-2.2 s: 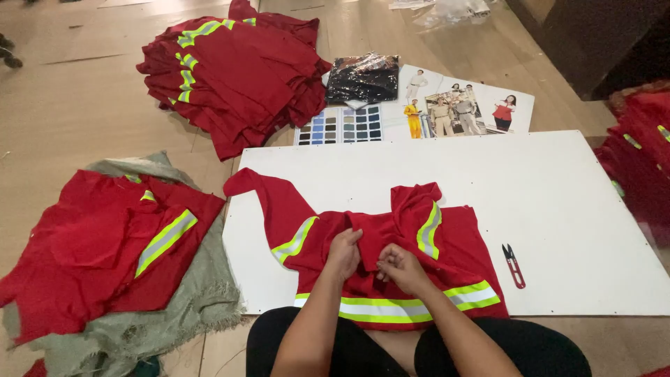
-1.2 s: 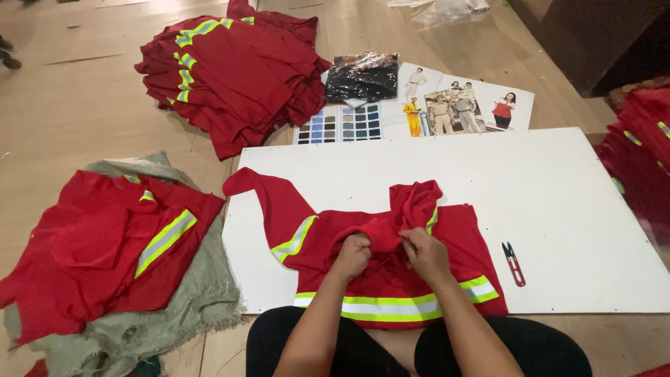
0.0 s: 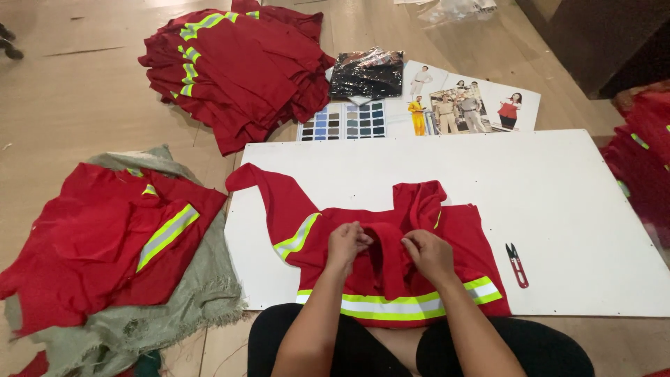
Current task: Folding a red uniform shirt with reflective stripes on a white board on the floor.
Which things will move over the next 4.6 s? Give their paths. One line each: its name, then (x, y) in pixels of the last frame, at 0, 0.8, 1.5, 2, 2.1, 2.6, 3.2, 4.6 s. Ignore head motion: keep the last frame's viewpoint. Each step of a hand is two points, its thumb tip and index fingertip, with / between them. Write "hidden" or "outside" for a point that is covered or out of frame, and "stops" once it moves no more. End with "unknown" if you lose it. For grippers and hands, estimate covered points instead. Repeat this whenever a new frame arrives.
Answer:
red polo shirt with reflective stripes: (387, 262) (389, 263) (396, 265) (406, 253) (409, 258) (409, 262) (423, 259) (404, 237)
left hand: (355, 223)/(360, 231) (376, 235)/(379, 234) (358, 261)/(355, 254) (350, 249)/(347, 225) (346, 245)/(340, 230) (333, 229)/(332, 212) (378, 247)/(382, 228) (339, 239)/(325, 244)
right hand: (406, 241)/(406, 240) (416, 237)/(417, 230) (469, 224)/(469, 217) (500, 224)/(499, 217) (514, 218)/(509, 213) (493, 222)/(486, 219) (551, 289)/(552, 288) (478, 241)/(484, 233)

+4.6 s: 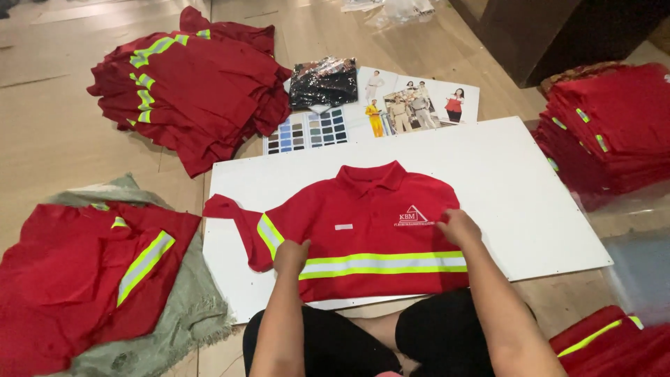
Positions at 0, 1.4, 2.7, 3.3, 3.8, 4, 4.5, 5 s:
red polo shirt with reflective stripes: (372, 232) (367, 236) (362, 247) (346, 245) (353, 244) stops
left hand: (311, 243)/(298, 249) (283, 234)/(276, 240) (385, 267)/(387, 245) (385, 276)/(388, 254) (384, 272)/(386, 251) stops
right hand: (437, 226)/(442, 218) (451, 217)/(453, 223) (333, 209)/(347, 214) (329, 187)/(338, 194) (362, 188)/(371, 192) (364, 207)/(374, 202) (374, 171)/(378, 180) (367, 175)/(371, 171)

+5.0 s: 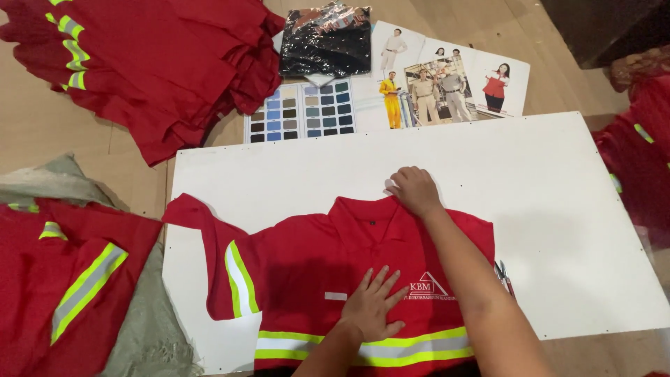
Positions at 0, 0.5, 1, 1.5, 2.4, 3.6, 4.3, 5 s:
red polo shirt with reflective stripes: (366, 281) (369, 278) (369, 280) (364, 279) (361, 280) (371, 272) (372, 263) (375, 260)
red and black thread snips: (504, 278) (504, 278) (504, 278) (504, 278) (504, 278) (537, 265) (552, 272) (552, 272)
left hand: (403, 321)/(405, 288) (405, 320)/(405, 286) (404, 323)/(406, 289) (402, 325)/(401, 288) (405, 321)/(406, 285) (410, 291)/(402, 257) (409, 269)/(396, 240) (411, 269)/(398, 238)
right hand: (390, 186)/(395, 181) (386, 254)/(387, 212) (357, 220)/(352, 198) (341, 197)/(350, 206) (307, 252)/(306, 210) (536, 282)/(541, 281) (480, 232)/(480, 236) (457, 242)/(460, 244)

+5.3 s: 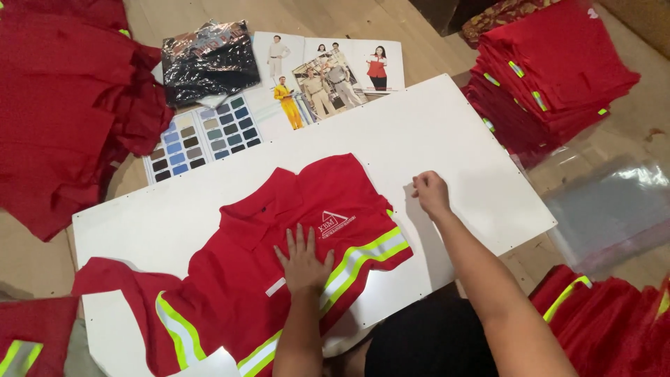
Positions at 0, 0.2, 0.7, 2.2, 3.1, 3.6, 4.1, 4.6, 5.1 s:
red polo shirt with reflective stripes: (296, 258) (296, 257) (296, 256) (268, 275) (258, 301) (243, 324) (242, 310) (254, 304) (251, 299)
red and black thread snips: (445, 214) (445, 214) (445, 214) (445, 214) (445, 214) (445, 214) (445, 214) (445, 214) (445, 199)
left hand: (331, 252)/(312, 230) (331, 252)/(312, 230) (331, 251)/(311, 230) (219, 305)/(189, 287) (252, 329)/(232, 316) (156, 360)/(146, 354) (212, 317)/(184, 318) (217, 311)/(183, 305) (357, 268)/(343, 251)
right hand: (416, 178)/(415, 182) (396, 202)/(396, 193) (370, 196)/(372, 201) (358, 246)/(365, 242) (336, 281)/(333, 275) (341, 369)/(336, 367) (338, 277)/(342, 271) (425, 251)/(426, 250) (437, 212)/(439, 202)

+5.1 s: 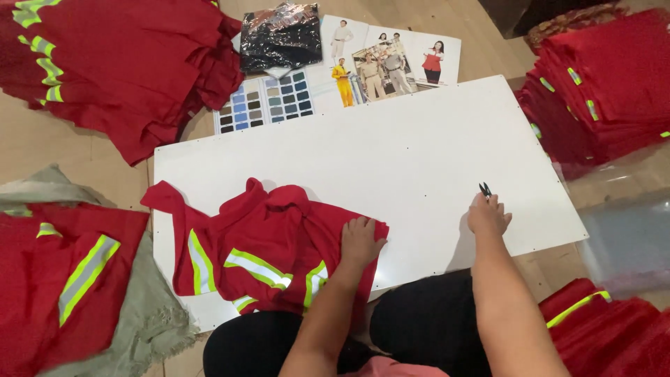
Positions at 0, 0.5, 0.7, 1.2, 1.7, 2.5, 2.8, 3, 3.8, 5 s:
red polo shirt with reflective stripes: (285, 246) (284, 243) (267, 246) (264, 257) stops
red and black thread snips: (487, 195) (445, 194) (380, 210) (351, 244) (353, 242) (345, 247) (347, 246) (340, 251) (337, 250) (328, 255)
left hand: (383, 241)/(373, 224) (360, 233)/(359, 230) (334, 245)/(331, 240) (329, 263)/(325, 257) (319, 262)/(311, 268) (334, 259)/(329, 257) (331, 260)/(329, 258) (330, 265)/(328, 262) (322, 251)/(324, 248) (320, 255)/(324, 252)
right hand: (476, 206)/(481, 197) (448, 203)/(446, 197) (381, 222)/(374, 214) (331, 253)/(331, 247) (337, 247)/(335, 248) (326, 259)/(329, 252) (330, 253)/(330, 254) (325, 263)/(327, 257) (336, 256)/(332, 255) (335, 256)/(333, 265)

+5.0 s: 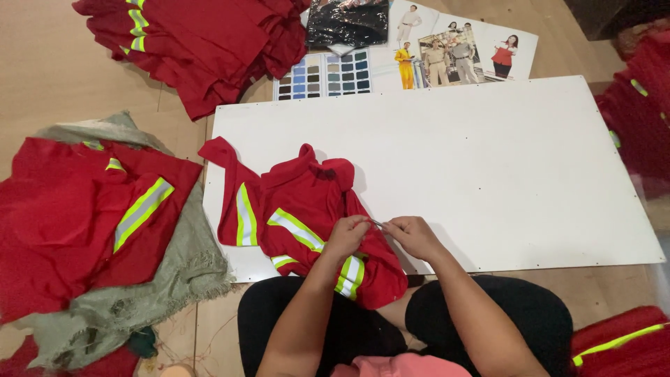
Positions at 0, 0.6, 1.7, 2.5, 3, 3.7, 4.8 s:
red and black thread snips: (380, 225) (380, 227) (389, 216) (420, 202) (393, 219) (384, 238) (391, 220)
left hand: (370, 226)/(373, 224) (370, 226)/(373, 226) (378, 225)/(381, 220) (365, 213)/(367, 200) (370, 215)/(356, 192) (350, 209)/(337, 190) (360, 216)/(346, 203)
right hand: (389, 225)/(384, 235) (389, 228)/(385, 236) (376, 233)/(380, 224) (407, 205)/(408, 210) (379, 226)/(384, 228) (375, 244)/(380, 244) (384, 220)/(382, 218)

